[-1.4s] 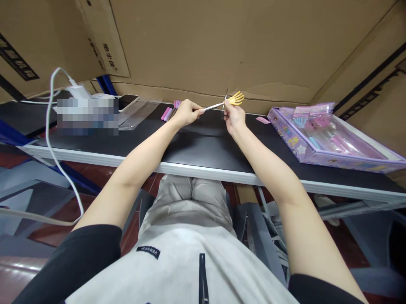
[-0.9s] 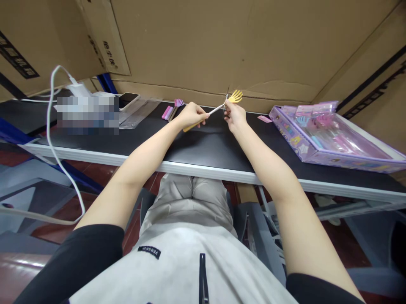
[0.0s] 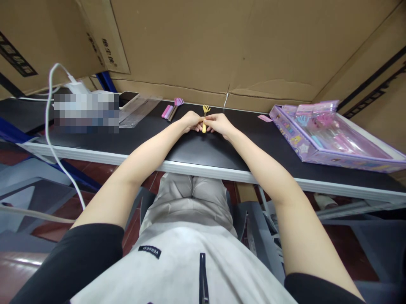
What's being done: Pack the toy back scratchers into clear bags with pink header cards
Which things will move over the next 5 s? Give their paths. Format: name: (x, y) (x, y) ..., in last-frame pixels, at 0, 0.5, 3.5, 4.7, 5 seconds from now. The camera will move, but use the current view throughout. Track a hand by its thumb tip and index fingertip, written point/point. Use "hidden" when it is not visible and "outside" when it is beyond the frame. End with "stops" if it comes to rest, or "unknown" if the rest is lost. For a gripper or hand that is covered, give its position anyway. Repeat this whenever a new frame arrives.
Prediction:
yellow telescopic back scratcher: (205, 119) (208, 119) (226, 118) stops
long clear plastic bag: (140, 111) (140, 111) hidden (186, 102) (186, 101)
right hand: (200, 122)/(201, 122) (207, 126)/(205, 127) (224, 124)/(226, 120) (215, 116)/(217, 112) (216, 116)/(218, 111)

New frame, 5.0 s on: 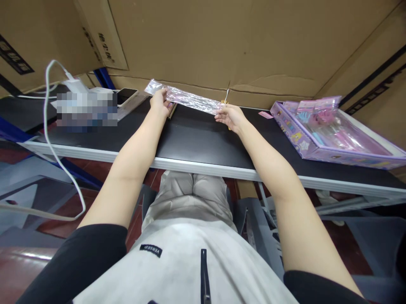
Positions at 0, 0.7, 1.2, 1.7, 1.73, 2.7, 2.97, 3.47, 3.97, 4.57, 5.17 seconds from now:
yellow telescopic back scratcher: (226, 112) (226, 112) (226, 112) (226, 112) (226, 112) (227, 114) (229, 115) (226, 105) (221, 112) (212, 113) (200, 114)
long clear plastic bag: (186, 99) (186, 97) (192, 102) (183, 110) (182, 110) (172, 110) (169, 108) (164, 106) (163, 106) (171, 110) (175, 111)
left hand: (168, 79)/(168, 83) (169, 82)/(166, 82) (193, 99)/(182, 71) (196, 114)/(202, 110) (196, 114)/(202, 111) (184, 116)/(188, 114) (181, 114)/(187, 112) (175, 114)/(181, 111) (176, 115)/(182, 111) (186, 117)/(188, 114) (188, 117)/(192, 116)
right hand: (216, 113)/(218, 108) (213, 108)/(219, 106) (212, 107)/(215, 104) (210, 113)/(212, 111) (209, 113)/(211, 112) (224, 121)/(228, 120) (232, 124)/(232, 122) (234, 113)/(237, 112) (228, 111)/(236, 109) (222, 115)/(229, 113) (211, 118)/(217, 116)

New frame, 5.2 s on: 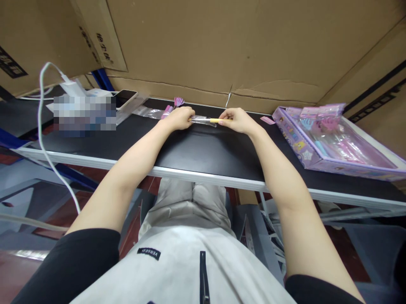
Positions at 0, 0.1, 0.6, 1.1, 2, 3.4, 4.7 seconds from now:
yellow telescopic back scratcher: (200, 120) (197, 120) (191, 117) (187, 117) (187, 117) (204, 124) (192, 123)
long clear plastic bag: (175, 116) (176, 115) (174, 115) (177, 115) (183, 115) (204, 124) (194, 123)
left hand: (189, 122)/(192, 121) (189, 122)/(194, 122) (186, 119)/(191, 120) (188, 120)/(193, 121) (194, 122)/(199, 124) (199, 126)/(205, 127) (188, 125)/(192, 124)
right hand: (212, 125)/(218, 122) (210, 128)/(215, 123) (216, 125)/(223, 123) (213, 126)/(217, 124) (207, 132)/(215, 130) (210, 135)/(209, 139) (264, 122)/(272, 119)

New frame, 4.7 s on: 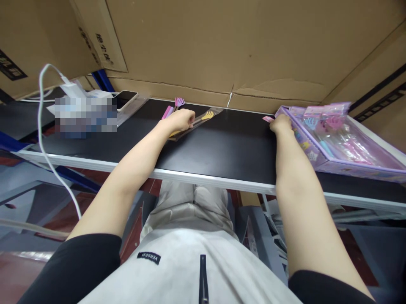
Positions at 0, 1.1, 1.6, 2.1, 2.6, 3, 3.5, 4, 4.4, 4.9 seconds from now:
yellow telescopic back scratcher: (193, 124) (193, 124) (193, 124) (193, 123) (191, 124) (181, 126) (181, 126) stops
long clear plastic bag: (195, 124) (195, 123) (195, 123) (194, 123) (193, 124) (185, 126) stops
pink header card: (268, 119) (268, 117) (268, 115) (261, 108) (234, 106) (233, 110) (230, 113) (228, 112) (229, 116) (231, 111)
left hand: (189, 127)/(193, 125) (190, 127)/(193, 125) (189, 126)/(193, 125) (188, 126)/(192, 125) (186, 125)/(191, 125) (216, 124)/(217, 120) (218, 125)/(225, 116) (218, 124)/(226, 111) (218, 124)/(223, 108) (222, 116)/(223, 116)
right hand: (267, 123)/(275, 120) (265, 123)/(276, 117) (272, 121)/(279, 113) (259, 105)/(262, 113) (236, 109)/(234, 109) (234, 112)/(233, 114) (228, 114)/(232, 116) (227, 114)/(230, 116) (229, 117)/(232, 117) (225, 113)/(235, 110)

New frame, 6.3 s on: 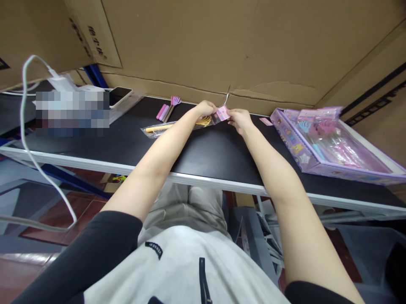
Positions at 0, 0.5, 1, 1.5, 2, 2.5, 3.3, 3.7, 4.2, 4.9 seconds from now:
yellow telescopic back scratcher: (178, 125) (179, 125) (179, 125) (181, 126) (180, 125) (179, 126) (184, 126) (184, 126) (192, 125) (186, 104)
long clear plastic bag: (180, 125) (181, 125) (180, 125) (182, 126) (181, 125) (180, 125) (185, 127) (185, 127) (193, 126) (186, 103)
pink header card: (223, 113) (222, 114) (220, 116) (222, 117) (220, 115) (216, 116) (218, 117) (219, 118) (223, 113) (162, 70)
left hand: (218, 113)/(217, 113) (218, 110)/(219, 112) (218, 112)/(219, 114) (220, 129)/(220, 122) (219, 126)/(220, 119) (216, 125)/(216, 116) (197, 129)/(197, 126) (196, 128)/(196, 126) (196, 128)/(195, 126) (187, 97)/(184, 89)
right hand: (220, 114)/(229, 112) (219, 111)/(227, 113) (218, 114)/(225, 114) (221, 116)/(225, 113) (221, 111)/(225, 112) (218, 117)/(222, 113) (222, 113)/(221, 112) (223, 117)/(223, 117) (225, 108)/(226, 108) (201, 114)/(211, 114)

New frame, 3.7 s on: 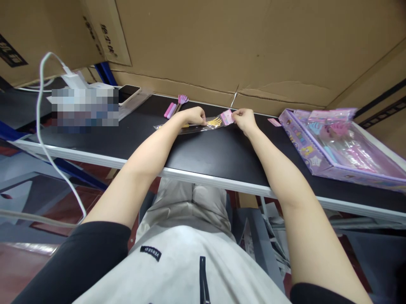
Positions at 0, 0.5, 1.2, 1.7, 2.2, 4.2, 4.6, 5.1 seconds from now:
yellow telescopic back scratcher: (192, 125) (200, 124) (195, 102) (192, 100) (199, 100) hidden (341, 145) (341, 145)
long clear plastic bag: (193, 126) (201, 124) (195, 101) (192, 98) (199, 98) hidden (341, 145) (341, 145)
pink header card: (227, 117) (231, 112) (172, 68) (162, 77) (173, 77) hidden (315, 118) (315, 118)
left hand: (203, 127)/(203, 125) (203, 127)/(203, 125) (196, 95)/(193, 88) (190, 94)/(185, 85) (207, 99)/(201, 93) (198, 103)/(199, 97) (175, 114)/(176, 110) (173, 112)/(176, 110)
right hand: (231, 117)/(231, 116) (233, 108)/(235, 107) (209, 113)/(219, 113) (207, 120)/(217, 120) (211, 113)/(215, 99) unknown

